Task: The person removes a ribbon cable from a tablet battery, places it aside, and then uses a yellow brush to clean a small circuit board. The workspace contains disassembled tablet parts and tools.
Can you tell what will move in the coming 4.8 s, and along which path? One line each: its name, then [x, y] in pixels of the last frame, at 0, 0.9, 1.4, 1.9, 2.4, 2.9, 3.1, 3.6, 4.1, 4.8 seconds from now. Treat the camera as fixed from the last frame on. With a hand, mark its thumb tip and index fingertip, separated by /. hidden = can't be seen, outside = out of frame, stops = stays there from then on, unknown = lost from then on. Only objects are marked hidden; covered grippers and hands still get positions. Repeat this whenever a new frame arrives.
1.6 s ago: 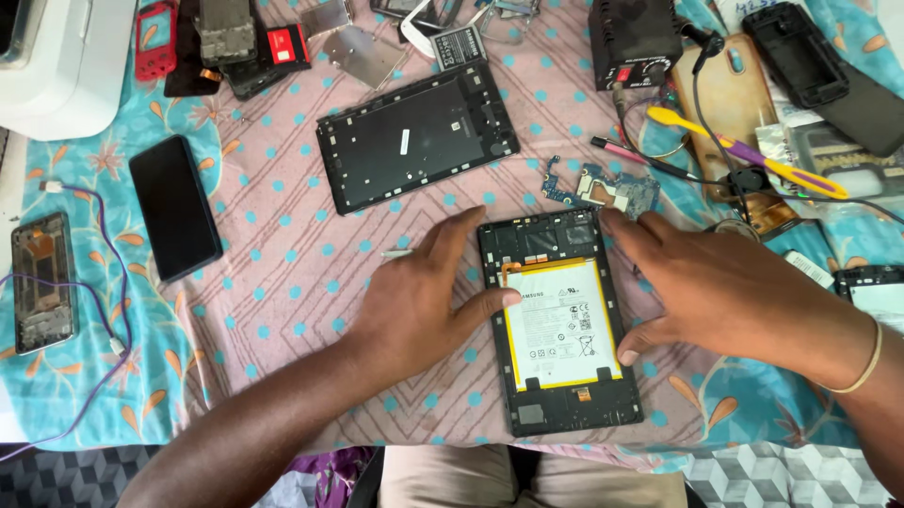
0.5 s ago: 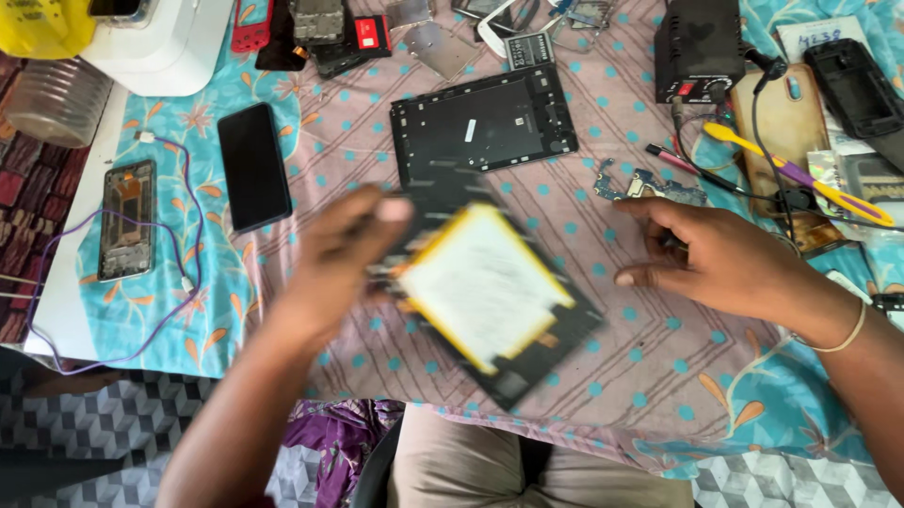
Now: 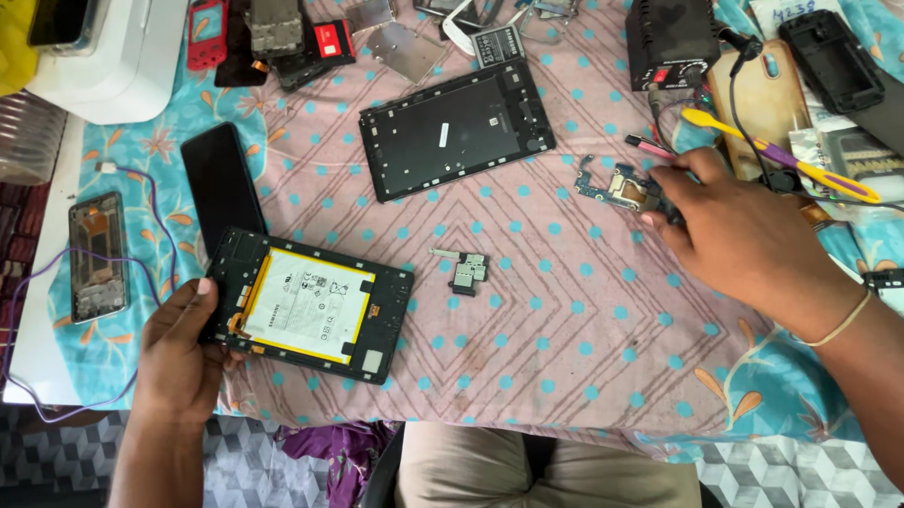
small blue circuit board: [629, 190] [574, 303] [580, 305] [572, 303] [574, 296] [568, 293] [569, 294] [562, 300] [540, 282] [535, 302]
black and green screwdriver: [655, 254] [656, 283] [622, 258] [639, 260] [656, 261] stops
left hand: [205, 285]/[233, 292] [517, 343]/[512, 293] [532, 333]/[534, 270] [520, 311]/[521, 288] [510, 290]/[517, 302] [542, 316]/[540, 296] [545, 303]/[539, 295] [539, 305]/[534, 299] [535, 301]/[523, 300] [518, 315]/[513, 298]
right hand: [651, 224]/[666, 176] [614, 274]/[596, 249] [622, 283]/[616, 236] [608, 327]/[611, 295] [610, 313]/[604, 292] [607, 319]/[607, 293] [606, 326]/[605, 296] [595, 333]/[600, 302] [592, 312]/[552, 292] outside

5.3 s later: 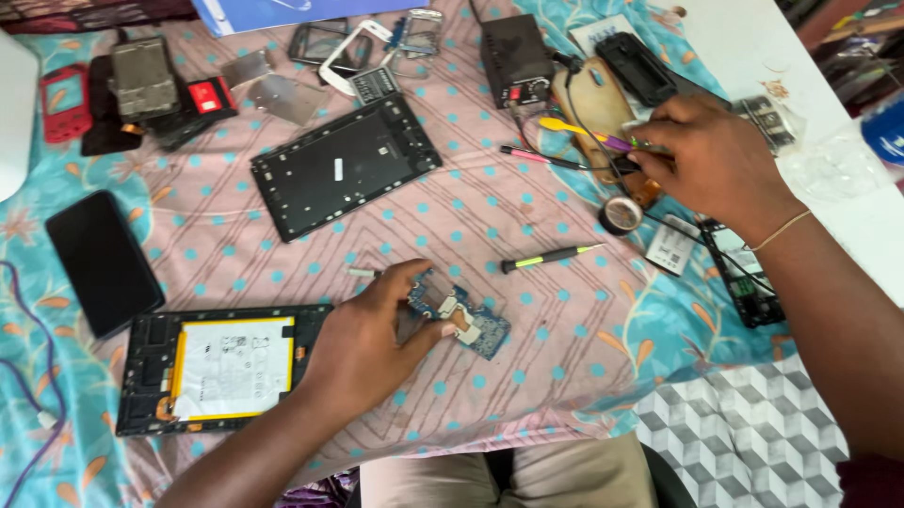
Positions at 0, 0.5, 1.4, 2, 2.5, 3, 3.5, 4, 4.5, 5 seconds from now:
small blue circuit board: [460, 315] [460, 323] [434, 283] [434, 276] [435, 274] [437, 273] [442, 285] [453, 295] [464, 289] [465, 299]
yellow and purple toothbrush: [607, 140] [569, 189] [505, 271] [508, 251] [503, 248] [502, 265] [495, 265] [497, 318] [504, 363] [520, 369]
left hand: [450, 327]/[423, 256] [451, 352]/[458, 311] [423, 317]/[426, 284] [411, 302]/[425, 269] [435, 309]/[424, 259] [436, 307]/[427, 261] [438, 313]/[431, 280] [448, 310]/[437, 281] [477, 311]/[448, 266] [470, 319]/[447, 275]
right hand: [639, 160]/[638, 141] [656, 190]/[663, 175] [553, 302]/[549, 282] [568, 286]/[528, 275] [571, 282]/[520, 284] [575, 296]/[522, 296] [574, 284]/[523, 277] [539, 317]/[506, 284] [539, 343]/[511, 305] [552, 349]/[527, 307]

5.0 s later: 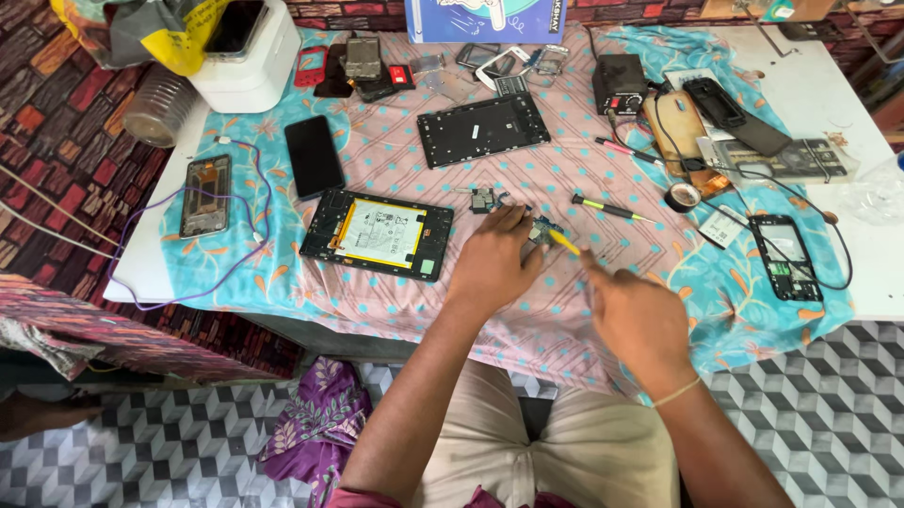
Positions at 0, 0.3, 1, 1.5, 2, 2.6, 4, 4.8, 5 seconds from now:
small blue circuit board: [538, 230] [541, 230] [537, 248] [537, 248] [527, 245] [538, 243] stops
yellow and purple toothbrush: [578, 253] [582, 250] [583, 259] [586, 262] [568, 284] [583, 284] [565, 295] [578, 280] [566, 284]
left hand: [537, 249]/[527, 215] [524, 244]/[528, 217] [578, 382]/[603, 358] [565, 349]/[566, 311] [552, 320]/[531, 248] [559, 320]/[535, 249] [555, 316]/[540, 244] stops
right hand: [598, 289]/[584, 251] [601, 290]/[588, 250] [609, 303]/[592, 260] [600, 293]/[593, 256] [598, 323]/[573, 283] [600, 329]/[585, 292] [590, 333]/[576, 290] [592, 325]/[583, 283] [588, 321]/[573, 279]

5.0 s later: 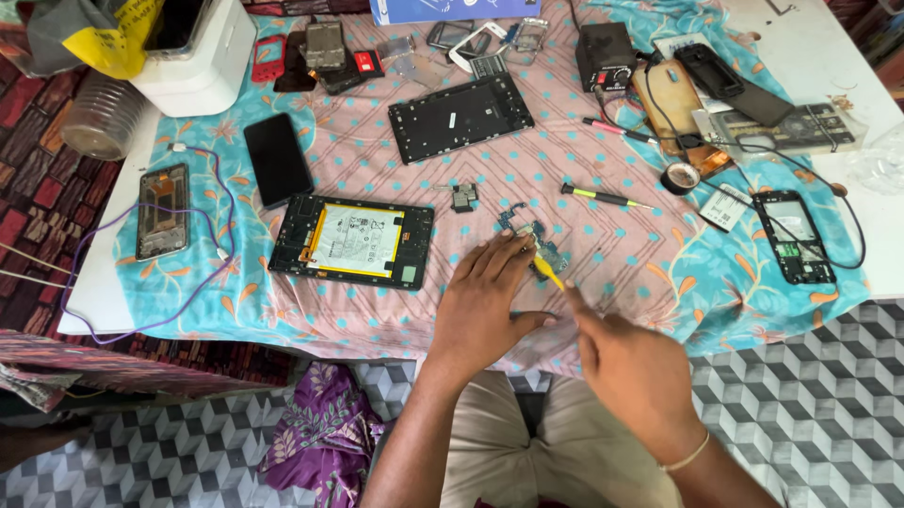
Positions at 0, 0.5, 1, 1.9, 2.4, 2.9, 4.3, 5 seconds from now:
yellow and purple toothbrush: [562, 286] [561, 262] [551, 238] [577, 300] [558, 271] [553, 235] [582, 294] [583, 300]
left hand: [549, 323]/[529, 247] [548, 323]/[528, 248] [548, 323]/[530, 250] [550, 321]/[530, 252] [549, 321]/[533, 250] [552, 323]/[532, 252] [555, 320]/[532, 259] [567, 304]/[529, 252]
right hand: [587, 324]/[569, 281] [581, 304]/[570, 262] [568, 277]/[556, 242] [599, 357]/[585, 310] [580, 320]/[567, 274] [574, 271]/[553, 233] [602, 344]/[587, 295] [606, 349]/[593, 306]

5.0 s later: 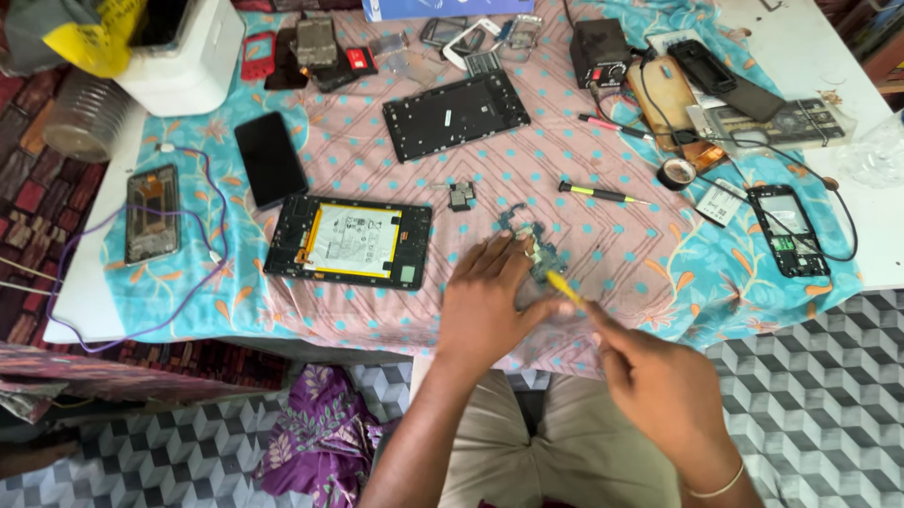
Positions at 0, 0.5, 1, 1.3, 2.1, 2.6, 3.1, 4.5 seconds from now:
small blue circuit board: [531, 244] [554, 241] [546, 255] [554, 257] [545, 260] [543, 261] [553, 260] [535, 262]
yellow and purple toothbrush: [579, 301] [635, 283] [592, 259] [606, 257] [609, 293] [609, 283] [599, 262] [564, 279]
left hand: [564, 304]/[526, 254] [549, 280]/[548, 243] [537, 291]/[556, 257] [558, 293]/[557, 260] [545, 288]/[552, 260] [543, 291]/[550, 263] [541, 286]/[546, 259] [525, 281]/[497, 238]
right hand: [603, 348]/[589, 306] [637, 313]/[642, 273] [611, 296]/[598, 263] [622, 292]/[612, 262] [631, 336]/[616, 301] [630, 327]/[617, 292] [614, 304]/[604, 271] [581, 326]/[574, 282]

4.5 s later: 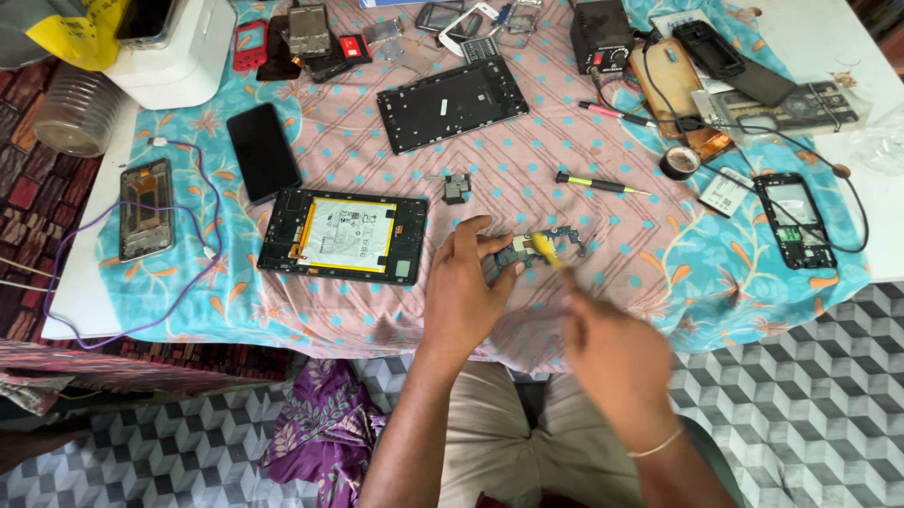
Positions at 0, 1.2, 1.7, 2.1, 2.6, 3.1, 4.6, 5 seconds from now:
yellow and purple toothbrush: [558, 265] [591, 243] [601, 248] [604, 256] [596, 246] [603, 252] [598, 240] [571, 246]
left hand: [518, 267]/[489, 224] [519, 264]/[488, 228] [517, 261]/[491, 232] [519, 261]/[496, 232] stops
right hand: [576, 312]/[568, 268] [612, 285]/[600, 245] [616, 283]/[608, 249] [622, 288]/[606, 249] [621, 290]/[605, 252] [627, 294]/[611, 257] [615, 281]/[601, 245] [589, 289]/[578, 248]

